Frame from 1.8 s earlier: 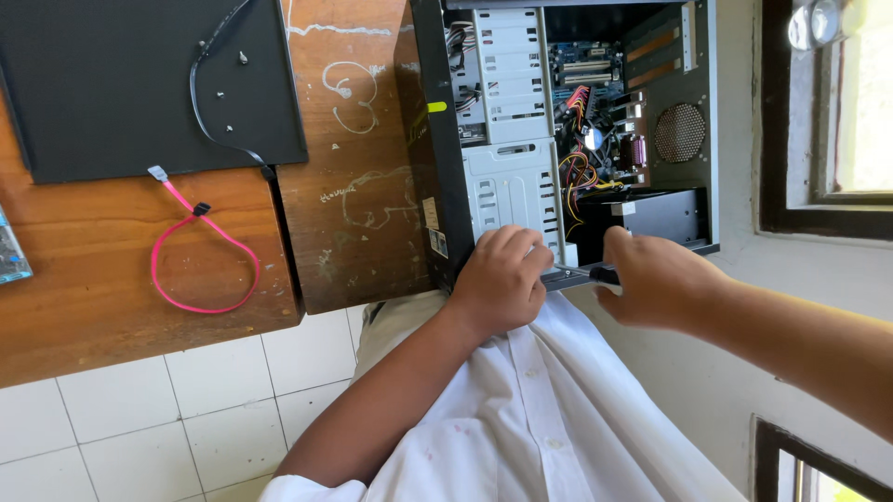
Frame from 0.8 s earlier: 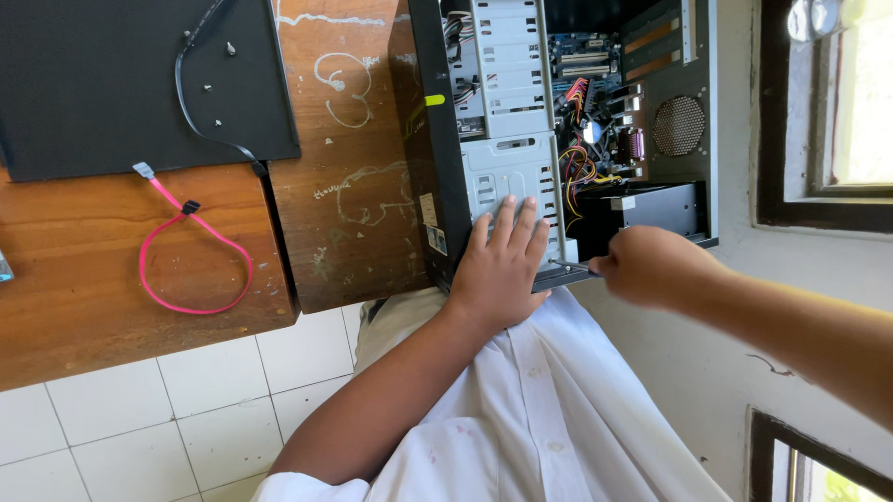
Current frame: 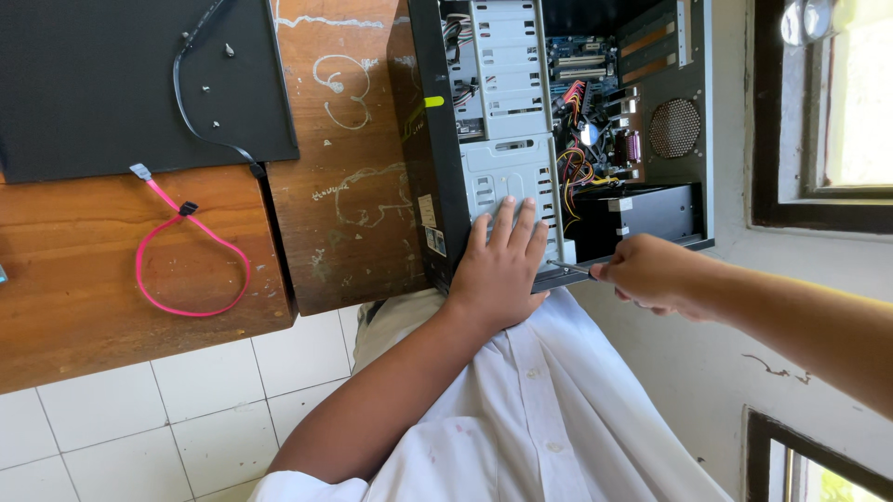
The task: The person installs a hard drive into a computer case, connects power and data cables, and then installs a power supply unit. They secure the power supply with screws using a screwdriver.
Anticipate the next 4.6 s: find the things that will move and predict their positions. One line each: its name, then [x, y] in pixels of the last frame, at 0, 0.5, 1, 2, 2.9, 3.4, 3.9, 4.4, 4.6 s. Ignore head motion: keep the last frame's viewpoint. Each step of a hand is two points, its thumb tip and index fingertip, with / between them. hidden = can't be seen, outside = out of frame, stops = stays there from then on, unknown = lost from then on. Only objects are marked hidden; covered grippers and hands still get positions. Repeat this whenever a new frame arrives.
black-handled screwdriver: [593, 271] [593, 266] [602, 262] [650, 208] [575, 232] [633, 268] [626, 270] [614, 271] [612, 270]
left hand: [544, 293]/[545, 226] [549, 292]/[544, 223] [549, 293]/[544, 226] [378, 212]/[362, 197] [460, 244]/[444, 240] [479, 260]/[442, 236] [493, 273]/[430, 231] stops
right hand: [603, 281]/[610, 282] [602, 269]/[629, 290] [611, 261]/[642, 280] [635, 212]/[621, 204] [574, 249]/[572, 246] [654, 282]/[646, 266] [637, 280]/[660, 268] [617, 278]/[640, 268] [614, 279]/[637, 269]

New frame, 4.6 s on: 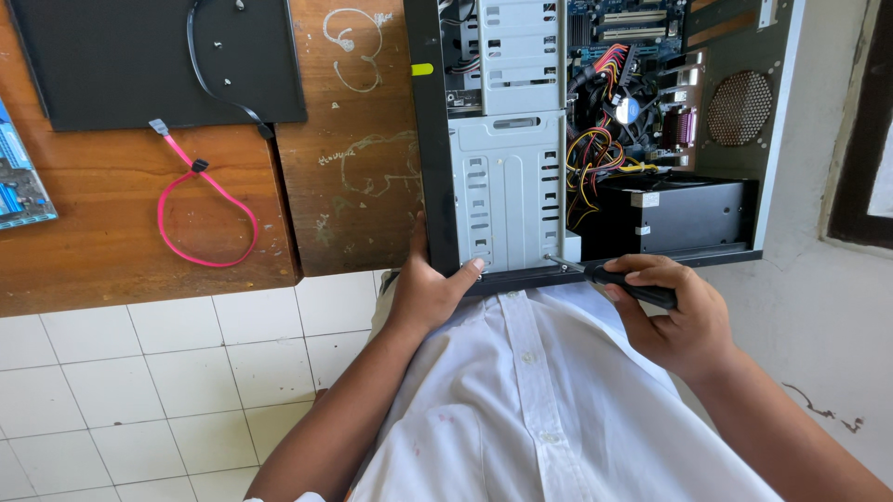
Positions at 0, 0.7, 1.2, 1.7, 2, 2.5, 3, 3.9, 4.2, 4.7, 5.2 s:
black-handled screwdriver: [611, 278] [580, 273] [595, 271] [587, 273] [575, 282] [592, 275] [596, 277] [598, 283] [594, 277] [610, 232] [601, 233]
left hand: [477, 262]/[421, 210] [476, 260]/[419, 211] [476, 262]/[418, 214] [472, 264]/[418, 215] [475, 264]/[419, 217] [473, 265]/[418, 216] [474, 264]/[420, 216] [476, 262]/[422, 215] [475, 260]/[420, 214] [426, 242]/[426, 233] [436, 244]/[425, 232]
right hand: [613, 287]/[638, 281] [617, 310]/[613, 309] [599, 255]/[607, 276] [620, 301]/[619, 300] [583, 281]/[602, 311] [606, 286]/[611, 277] [600, 289]/[599, 281] [611, 276]/[599, 287] [601, 282]/[603, 276] [593, 247]/[593, 242] [587, 252]/[586, 241]

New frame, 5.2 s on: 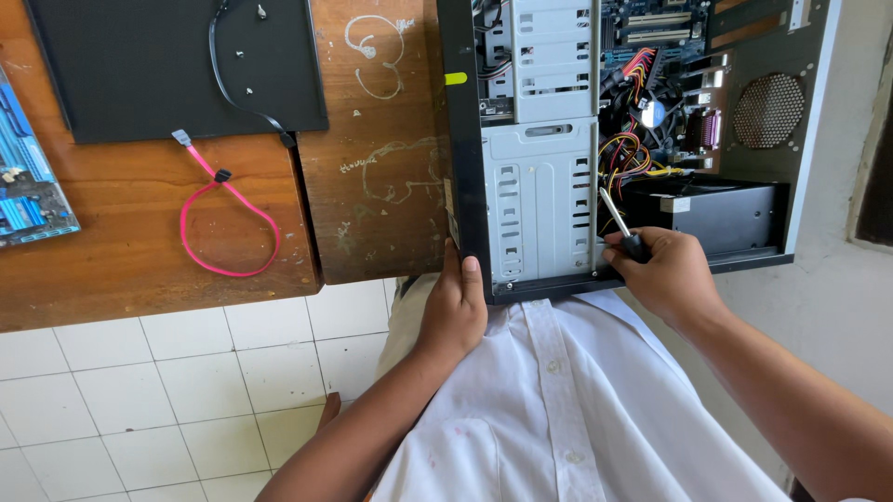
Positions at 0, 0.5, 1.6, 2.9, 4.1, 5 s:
black-handled screwdriver: [629, 238] [627, 239] hidden [647, 288] stops
left hand: [465, 253]/[449, 239] [469, 254]/[451, 244] [189, 261]/[226, 164] [525, 265]/[526, 221] [527, 268]/[527, 219] [678, 309]/[650, 292]
right hand: [615, 258]/[613, 246] [611, 256]/[611, 243] [862, 239]/[849, 252] [650, 294]/[668, 294] [647, 288]/[673, 275] [603, 294]/[630, 273]

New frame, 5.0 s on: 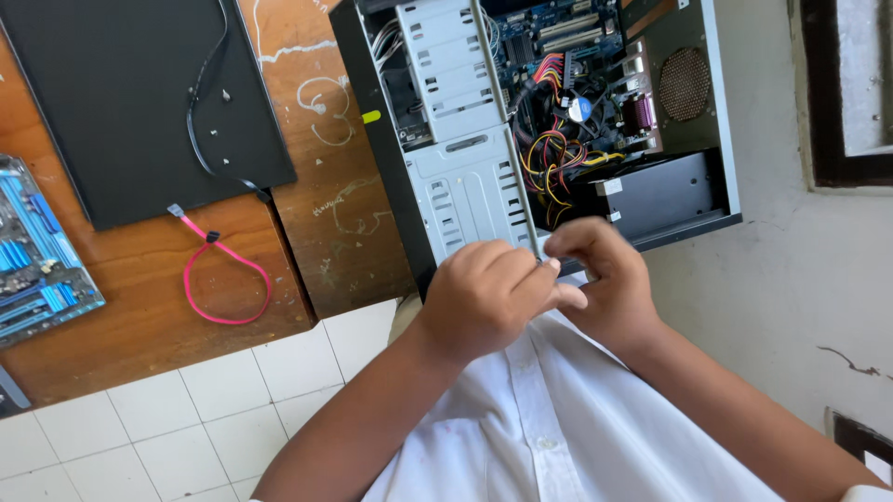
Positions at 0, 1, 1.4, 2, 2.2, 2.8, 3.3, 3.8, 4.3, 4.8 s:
black-handled screwdriver: [567, 265] [547, 259] [550, 262] [543, 260] [548, 258] [656, 288] [652, 272] [598, 279] [574, 279] [568, 275]
left hand: [575, 277]/[552, 267] [471, 261]/[481, 252] [455, 263]/[475, 262] [458, 266]/[477, 268] [473, 261]/[487, 263] [513, 251]/[507, 266] [518, 247]/[517, 256] [511, 285]/[507, 236] stops
right hand: [534, 280]/[553, 256] [587, 271]/[583, 275] [601, 279]/[601, 278] [592, 267]/[577, 269] [608, 260]/[582, 250] [663, 302]/[655, 288] [663, 292]/[645, 277] [607, 295]/[594, 282] [584, 292]/[572, 282] [583, 294]/[569, 285]

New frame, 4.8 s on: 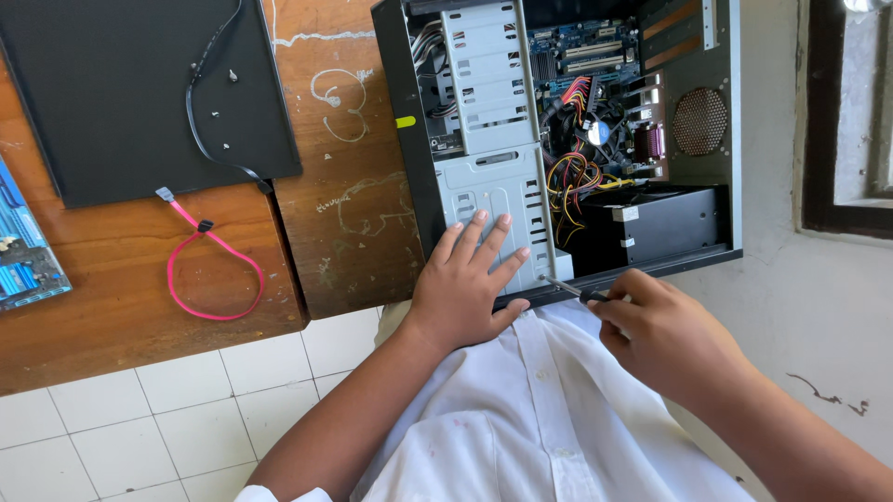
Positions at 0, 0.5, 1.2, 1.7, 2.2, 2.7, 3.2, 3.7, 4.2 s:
black-handled screwdriver: [589, 296] [568, 289] [591, 279] [594, 275] [568, 282] [578, 279] [573, 280] [564, 280] [675, 283]
left hand: [528, 302]/[528, 252] [523, 303]/[524, 253] [529, 285]/[530, 261] [526, 278]/[531, 278] [534, 279]/[537, 266] [536, 278]/[537, 264] [534, 279]/[535, 263] [534, 279]/[537, 266] [519, 256]/[526, 280]
right hand: [603, 316]/[589, 306] [584, 313]/[590, 308] [602, 287]/[581, 270] [605, 286]/[604, 264] [619, 304]/[604, 309] [645, 295]/[637, 299] [599, 303]/[611, 295] [614, 288]/[601, 281] [708, 296]/[722, 297]

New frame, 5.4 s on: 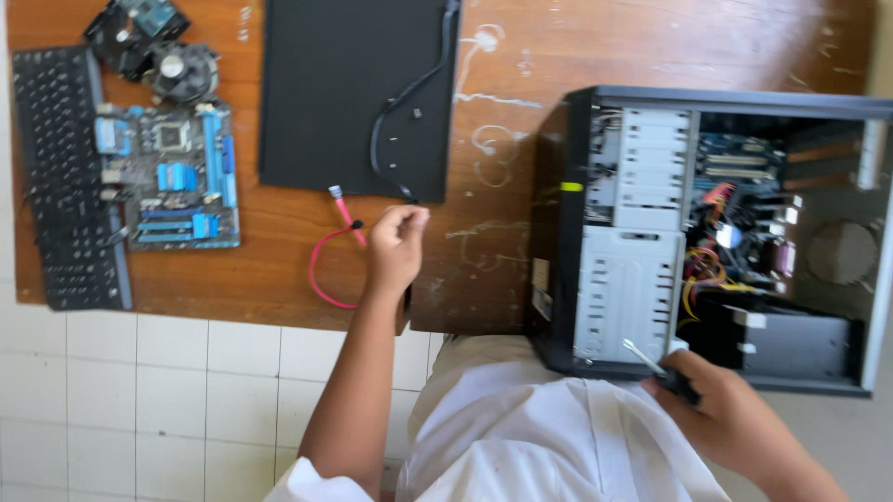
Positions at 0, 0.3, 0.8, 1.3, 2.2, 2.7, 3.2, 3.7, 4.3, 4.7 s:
black-handled screwdriver: [664, 375] [529, 326] [517, 310] [518, 308] [516, 309] [522, 310] [666, 357] [732, 349] [696, 348] [699, 346]
small silver screw: [424, 212] [422, 187] [424, 172] [392, 166] [400, 142] [451, 222] [610, 311] hidden hidden hidden
left hand: [422, 213]/[425, 214] [419, 187]/[420, 193] [422, 172]/[419, 169] [385, 171]/[388, 167] [394, 143]/[396, 146] [450, 222]/[447, 221] [600, 317]/[605, 312] [658, 353]/[662, 351] [661, 355]/[664, 350] [649, 353]/[652, 353]
right hand: [645, 387]/[655, 386] [519, 337]/[527, 338] [508, 322]/[515, 328] [510, 320]/[522, 327] [507, 320]/[519, 327] [513, 322]/[521, 327] [647, 365]/[649, 371] [714, 349]/[712, 355] [692, 357]/[684, 355] [694, 358]/[691, 358]

